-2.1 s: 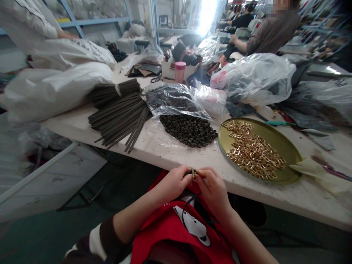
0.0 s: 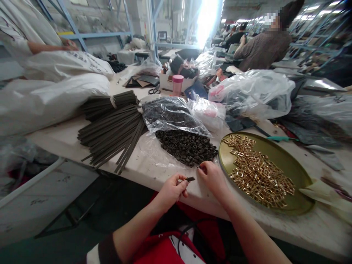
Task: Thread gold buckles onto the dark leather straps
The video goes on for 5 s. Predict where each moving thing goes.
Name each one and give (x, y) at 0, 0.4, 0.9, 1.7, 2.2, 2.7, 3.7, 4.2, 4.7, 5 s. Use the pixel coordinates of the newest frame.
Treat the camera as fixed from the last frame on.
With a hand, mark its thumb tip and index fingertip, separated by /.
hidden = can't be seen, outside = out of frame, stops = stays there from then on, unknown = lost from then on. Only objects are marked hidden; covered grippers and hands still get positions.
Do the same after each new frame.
dark leather strap: (186, 180) (192, 185) (192, 191) (190, 189) (188, 194) (191, 208) (195, 211) (197, 229) (195, 242) (198, 226)
gold buckle: (179, 182) (183, 186) (182, 192) (181, 191) (193, 193) (199, 203) (201, 207) (209, 229) (208, 237) (214, 220)
small dark leather loop: (200, 168) (200, 186) (200, 191) (195, 188) (190, 195) (194, 205) hidden hidden hidden (201, 224)
left hand: (188, 182)/(187, 183) (192, 186)/(190, 186) (192, 192)/(190, 194) (189, 191)/(188, 193) (188, 198)/(192, 190) (191, 209)/(194, 188) (195, 218)/(200, 185) (198, 239)/(203, 199) (195, 251)/(203, 206) (199, 227)/(201, 226)
right hand: (200, 169)/(200, 170) (200, 189)/(202, 186) (201, 195)/(201, 186) (197, 189)/(197, 184) (198, 197)/(196, 195) (203, 204)/(200, 203) (199, 216)/(191, 208) (200, 232)/(203, 228) (201, 238)/(202, 237) (206, 220)/(206, 221)

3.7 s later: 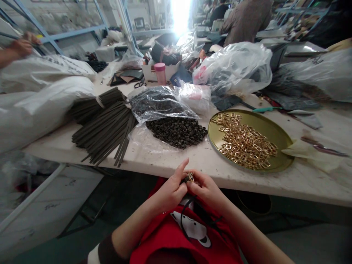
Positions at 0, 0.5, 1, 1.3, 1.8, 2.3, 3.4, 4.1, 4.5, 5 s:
dark leather strap: (185, 180) (187, 191) (188, 199) (190, 190) (190, 188) (172, 212) (193, 199) (179, 162) (174, 160) (174, 161)
gold buckle: (190, 177) (197, 192) (195, 198) (200, 185) (198, 184) (196, 193) (203, 200) (202, 170) (202, 158) (202, 163)
small dark leather loop: hidden hidden hidden (190, 189) (191, 187) (192, 196) (195, 200) (196, 160) (197, 158) (196, 163)
dark leather strap: hidden hidden hidden hidden hidden hidden hidden hidden (123, 153) (134, 128)
left hand: (186, 186)/(188, 160) (188, 200)/(191, 170) (185, 208)/(192, 176) (188, 191)/(190, 191) (192, 188)/(190, 187) (194, 199)/(192, 194) (193, 202)/(193, 209) (154, 149)/(153, 153) (126, 138)/(124, 139) (122, 146)/(127, 138)
right hand: (188, 184)/(181, 179) (190, 195)/(192, 191) (191, 199)/(192, 198) (195, 186)/(196, 186) (193, 186)/(194, 186) (195, 191)/(197, 194) (194, 198)/(188, 195) (197, 159)/(198, 158) (206, 153)/(202, 151) (213, 154)/(208, 151)

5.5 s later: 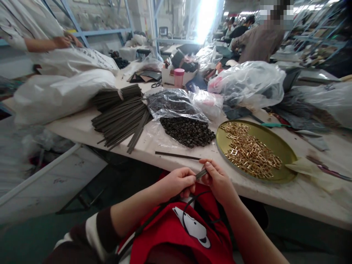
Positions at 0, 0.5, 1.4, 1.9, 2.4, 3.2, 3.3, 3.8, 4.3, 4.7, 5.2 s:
dark leather strap: (184, 191) (179, 188) (175, 162) (187, 165) (188, 167) (186, 168) (190, 167) (194, 156) (197, 150) (189, 153) (184, 164)
small dark leather loop: hidden hidden (195, 144) (200, 152) (199, 161) (194, 163) (197, 163) hidden hidden hidden hidden
gold buckle: hidden hidden hidden hidden hidden hidden hidden hidden hidden (199, 156) (192, 167)
left hand: (196, 180)/(195, 183) (196, 173)/(195, 173) (181, 157)/(184, 154) (193, 158)/(194, 163) (192, 167)/(192, 174) (192, 168)/(193, 171) (193, 169)/(195, 169) (194, 156)/(193, 165) (197, 150)/(194, 160) (195, 154)/(194, 159) (189, 167)/(192, 168)
right hand: (205, 163)/(199, 163) (195, 162)/(192, 161) (196, 145)/(196, 145) (202, 149)/(203, 152) (203, 159)/(200, 159) (197, 163)/(195, 164) (199, 160)/(198, 163) (213, 149)/(210, 151) (228, 134)/(226, 136) (201, 157)/(204, 162) (194, 165)/(193, 168)

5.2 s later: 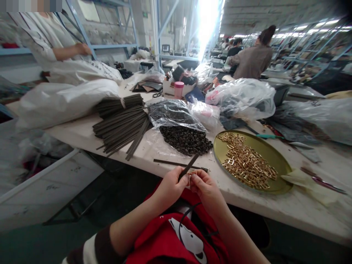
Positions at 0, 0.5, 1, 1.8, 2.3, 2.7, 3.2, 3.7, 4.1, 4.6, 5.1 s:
dark leather strap: (183, 173) (180, 170) (183, 166) (181, 166) (184, 170) (188, 175) (184, 174) (183, 179) (187, 180) (188, 175) (188, 176)
gold buckle: (191, 176) (187, 175) (191, 168) (194, 168) (192, 173) (191, 180) (197, 170) (195, 176) (186, 181) (187, 176) (187, 178)
left hand: (188, 176)/(190, 177) (186, 173)/(187, 175) (188, 170)/(188, 173) (185, 169)/(186, 173) (186, 174)/(189, 173) (188, 178)/(193, 175) (184, 177)/(185, 182) (179, 181)/(183, 184) (183, 185)/(186, 185) (187, 178)/(185, 181) (185, 184)/(188, 180)
right hand: (193, 174)/(192, 177) (188, 176)/(189, 181) (190, 170)/(191, 167) (195, 168)/(195, 165) (197, 172)/(190, 171) (192, 178)/(190, 176) (198, 170)/(197, 165) (196, 175)/(195, 173) (189, 180)/(189, 177) stops

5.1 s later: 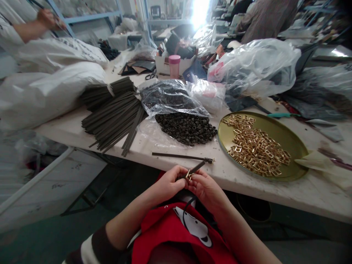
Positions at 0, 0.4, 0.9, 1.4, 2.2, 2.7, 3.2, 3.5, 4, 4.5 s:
dark leather strap: (190, 173) (191, 176) (194, 179) (195, 177) (194, 192) (194, 190) (193, 186) (189, 186) (188, 184) (188, 183)
gold buckle: (189, 175) (190, 180) (191, 182) (191, 178) (191, 190) (194, 190) (194, 185) (192, 186) (192, 182) (190, 181)
left hand: (186, 183)/(190, 177) (190, 180)/(187, 183) (192, 183)/(188, 186) (192, 180)/(186, 185) (191, 193)/(189, 196) (195, 192)/(190, 196) (194, 189)/(193, 194) (193, 192)/(194, 194) (194, 187)/(193, 190) (186, 186)/(195, 179)
right hand: (190, 176)/(190, 173) (190, 180)/(190, 179) (195, 180)/(196, 181) (193, 180)/(193, 179) (201, 192)/(196, 192) (196, 189)/(200, 197) (194, 187)/(198, 188) (195, 189)/(193, 193) (198, 188)/(194, 185) (198, 191)/(190, 185)

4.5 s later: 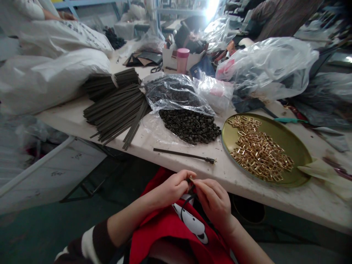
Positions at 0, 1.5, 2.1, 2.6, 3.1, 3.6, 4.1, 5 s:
dark leather strap: (189, 181) (192, 161) (194, 160) (191, 165) (189, 175) (189, 181) stops
gold buckle: (191, 180) hidden hidden hidden (194, 171) (193, 177) (196, 179) (198, 184)
small dark leather loop: hidden (208, 139) (201, 160) (195, 166) (191, 173) (191, 181) stops
left hand: (187, 184)/(196, 178) (193, 160)/(194, 165) (194, 163)/(196, 165) (190, 171)/(199, 165) (197, 178)/(199, 167) (188, 186)/(192, 162) (190, 186)/(192, 160) (190, 186)/(195, 163)
right hand: (198, 190)/(191, 184) (207, 141)/(207, 142) (200, 163)/(200, 163) (193, 169)/(193, 169) (197, 171)/(196, 177) (195, 180)/(190, 178) (199, 186)/(191, 179) (193, 188)/(194, 174)

